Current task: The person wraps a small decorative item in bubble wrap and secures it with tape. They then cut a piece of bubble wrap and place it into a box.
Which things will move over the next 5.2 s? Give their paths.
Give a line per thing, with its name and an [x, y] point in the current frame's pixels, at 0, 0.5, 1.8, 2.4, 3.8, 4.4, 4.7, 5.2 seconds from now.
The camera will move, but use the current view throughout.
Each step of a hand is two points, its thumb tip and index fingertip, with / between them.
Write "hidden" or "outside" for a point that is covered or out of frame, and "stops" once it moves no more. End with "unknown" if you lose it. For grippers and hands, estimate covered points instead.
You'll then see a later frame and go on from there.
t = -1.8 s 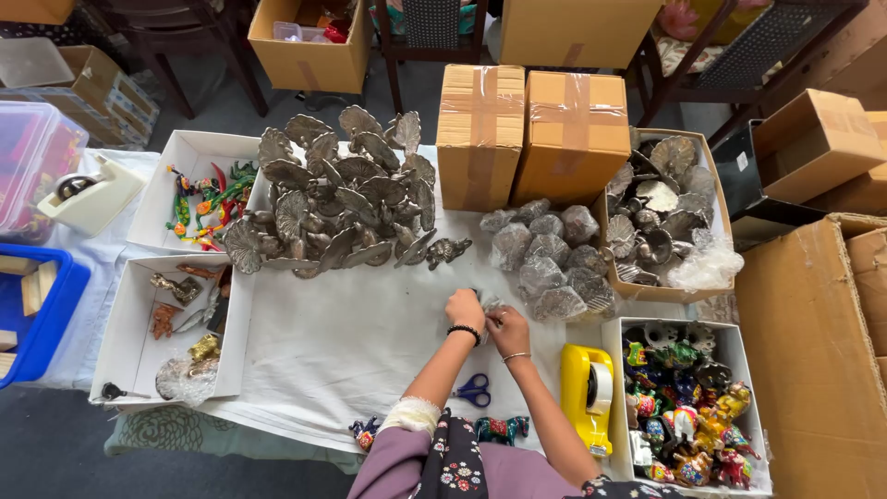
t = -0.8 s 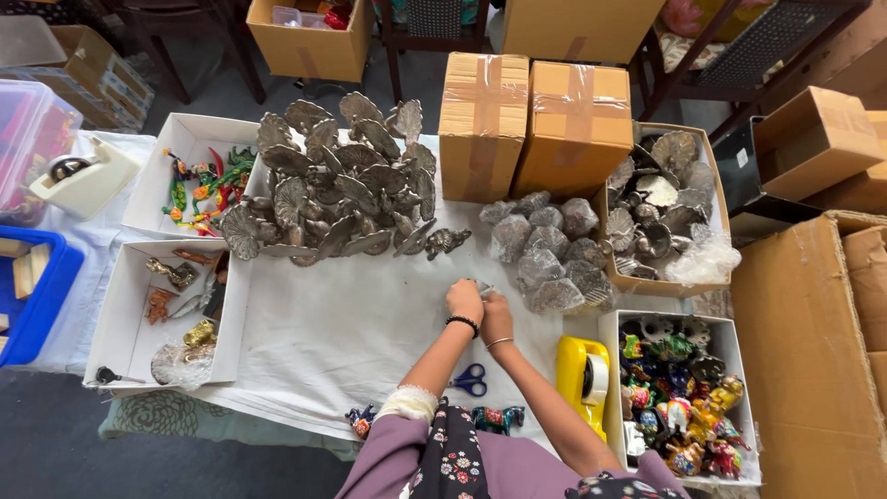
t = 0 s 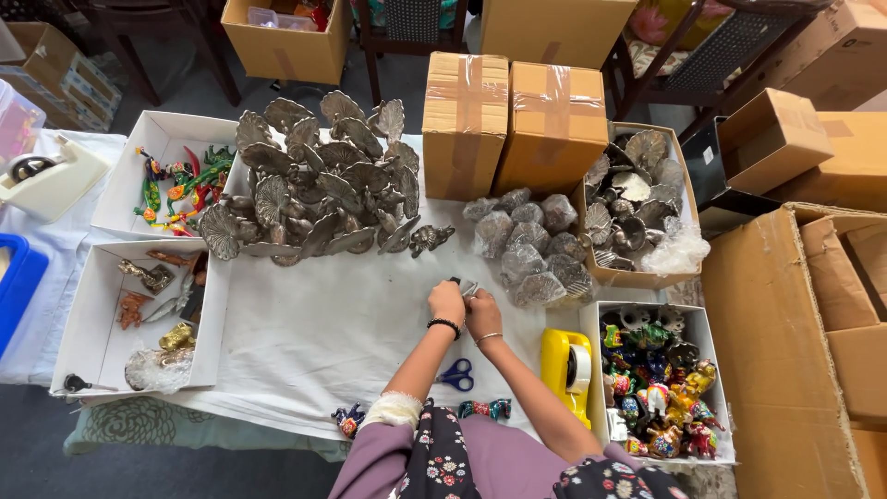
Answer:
silver figurine on black base: [464, 288] [461, 291] [462, 293] [466, 293] [469, 324] [455, 332] [465, 329] [466, 331]
left hand: [452, 296]/[453, 296] [454, 296]/[453, 296] [448, 300]/[450, 302] [458, 307]/[448, 282] [463, 324]/[457, 311] [453, 334]/[443, 297] [457, 333]/[441, 294] [447, 335]/[438, 293]
right hand: [467, 305]/[465, 305] [460, 308]/[462, 308] [464, 312]/[460, 311] [471, 299]/[470, 295] [472, 287]/[472, 282] [453, 310]/[458, 315] [473, 298]/[479, 305] [477, 298]/[482, 306]

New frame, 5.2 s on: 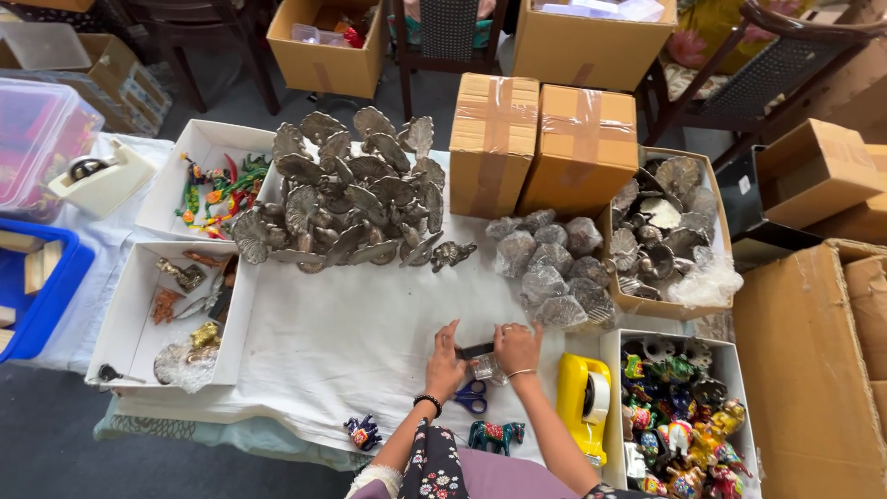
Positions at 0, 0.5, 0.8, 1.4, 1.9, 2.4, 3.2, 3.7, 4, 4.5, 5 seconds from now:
silver figurine on black base: [482, 360] [485, 362] [496, 352] [481, 357] [491, 343] [490, 344] [490, 350] [490, 356] [493, 353] [479, 359] [466, 345]
left hand: [463, 362]/[457, 319] [475, 365]/[459, 321] [466, 352]/[460, 319] [472, 361]/[462, 330] [463, 344]/[462, 331] [484, 359]/[481, 351] [488, 359]/[484, 349] [475, 356]/[476, 346] [486, 367]/[484, 355] [481, 368]/[482, 357] [463, 343]/[465, 341]
right hand: [496, 328]/[501, 336] [504, 329]/[509, 337] [465, 340]/[469, 343] [473, 349]/[477, 346] [487, 339]/[491, 320] [520, 330]/[517, 315] [516, 316]/[506, 316] [476, 311]/[473, 334] [553, 299]/[527, 313] [474, 331]/[483, 343] [495, 315]/[498, 302]

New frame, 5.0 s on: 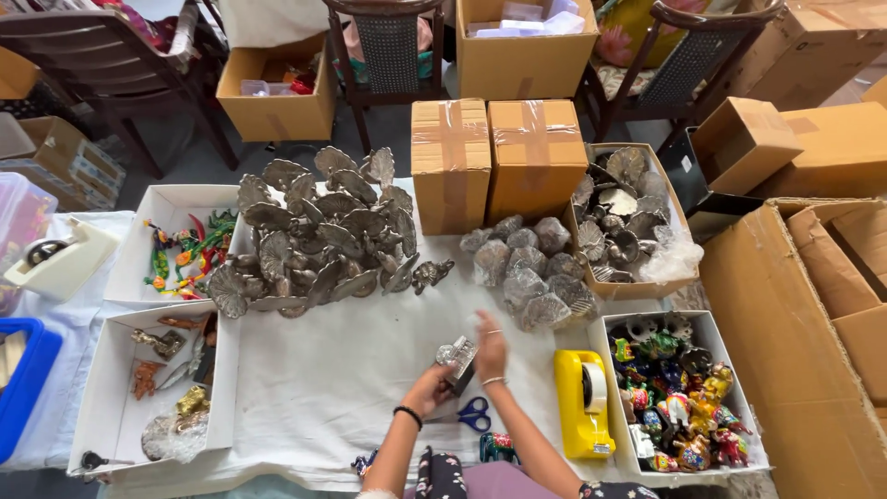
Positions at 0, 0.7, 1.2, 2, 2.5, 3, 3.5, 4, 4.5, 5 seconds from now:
left hand: [454, 362]/[457, 359] [414, 357]/[446, 356] [411, 357]/[440, 354] [437, 374]/[445, 375] [444, 375]/[453, 371] [442, 378]/[448, 375] [443, 374]/[451, 366] [432, 363]/[447, 362] [442, 371]/[448, 363] [443, 371]/[447, 363]
right hand: [479, 328]/[479, 314] [426, 387]/[442, 347] [452, 397]/[423, 377] [416, 366]/[409, 338] [456, 405]/[438, 374] [457, 405]/[426, 369] [481, 396]/[452, 386] [451, 394]/[456, 353] [443, 339]/[429, 318] [497, 387]/[489, 362]

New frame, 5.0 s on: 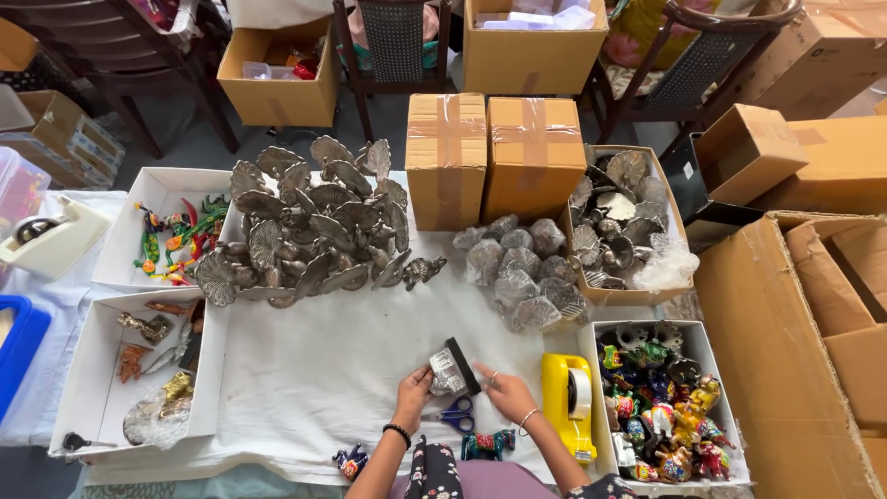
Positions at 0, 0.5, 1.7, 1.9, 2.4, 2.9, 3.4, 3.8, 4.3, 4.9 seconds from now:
silver figurine on black base: [452, 369] [438, 364] [428, 352] [435, 356] [440, 357] [448, 361] [451, 354] [460, 390] [455, 378] [423, 366]
left hand: [431, 371]/[436, 363] [423, 372]/[430, 362] [413, 370]/[417, 357] [419, 383]/[424, 368] [399, 367]/[413, 368] [402, 358]/[415, 357] [407, 365]/[420, 362] [437, 383]/[428, 368] [451, 396]/[456, 383] [406, 379]/[407, 365]
right hand: [484, 388]/[477, 363] [427, 344]/[427, 316] [427, 406]/[405, 357] [423, 400]/[395, 356] [419, 387]/[392, 360] [455, 343]/[450, 330] [437, 362]/[434, 325] [489, 388]/[477, 367] [500, 467]/[498, 448] outside

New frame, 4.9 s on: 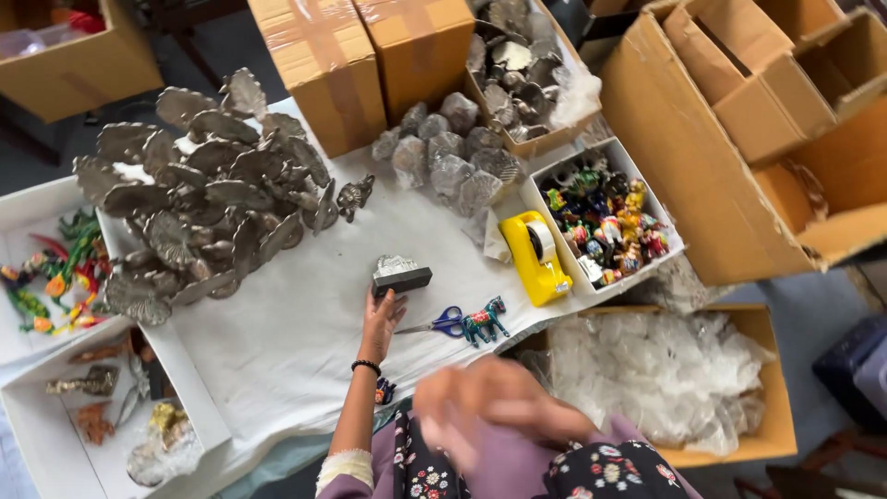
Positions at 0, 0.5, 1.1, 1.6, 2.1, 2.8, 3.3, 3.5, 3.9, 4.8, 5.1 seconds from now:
silver figurine on black base: [399, 274] [399, 280] [406, 269] [423, 242] stops
bubble wrap sheet: [575, 96] [575, 96] [575, 96] [575, 96] [575, 94] [556, 113] [526, 139] [504, 142] [472, 164] [355, 277] [342, 283]
left hand: [389, 292]/[382, 282] [377, 294]/[377, 285] [394, 294]/[379, 284] [454, 251]/[453, 243] [480, 212]/[478, 202] [550, 126]/[562, 139] [517, 156]/[515, 154] [494, 197]/[491, 192] [463, 211]/[453, 202] [424, 303]/[413, 292] [386, 322]/[372, 300]

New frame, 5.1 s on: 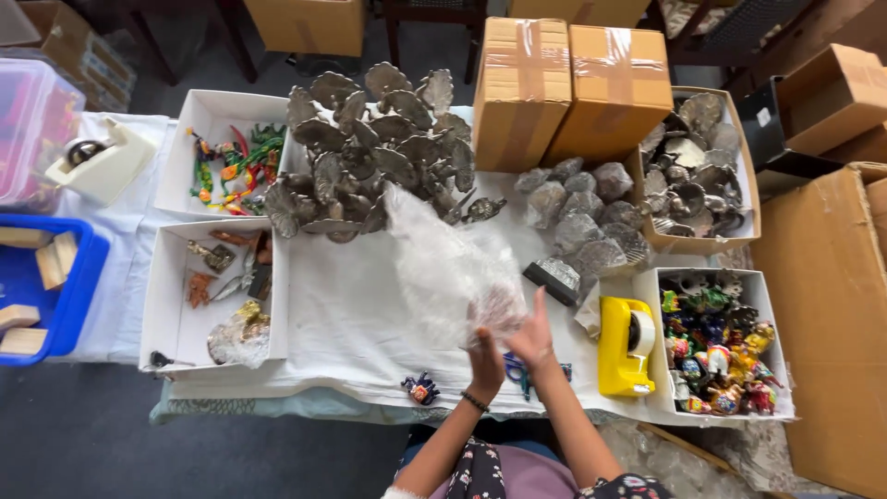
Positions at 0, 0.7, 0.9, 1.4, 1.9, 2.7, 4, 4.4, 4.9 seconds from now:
bubble wrap sheet: [452, 274] [447, 273] [455, 282] [451, 272] [430, 275] [423, 287] [415, 291] [391, 302] [402, 297]
blue-handled scissors: [514, 369] [514, 369] [514, 369] [514, 369] [514, 369] [514, 369] [503, 354] [497, 361] [500, 361]
left hand: [480, 328]/[473, 302] [408, 302]/[409, 284] [420, 278]/[414, 259] [435, 314]/[429, 291] [382, 280]/[382, 274] [438, 349]/[417, 301] [460, 326]/[452, 306] [453, 336]/[454, 312] [453, 333]/[465, 314]
right hand: [539, 289]/[497, 289] [504, 296]/[509, 296] [521, 307]/[524, 305] [494, 306]/[472, 286] [472, 331]/[468, 325] [453, 323]/[454, 288] [511, 367]/[509, 348] [494, 365]/[493, 366] [500, 365]/[497, 366]

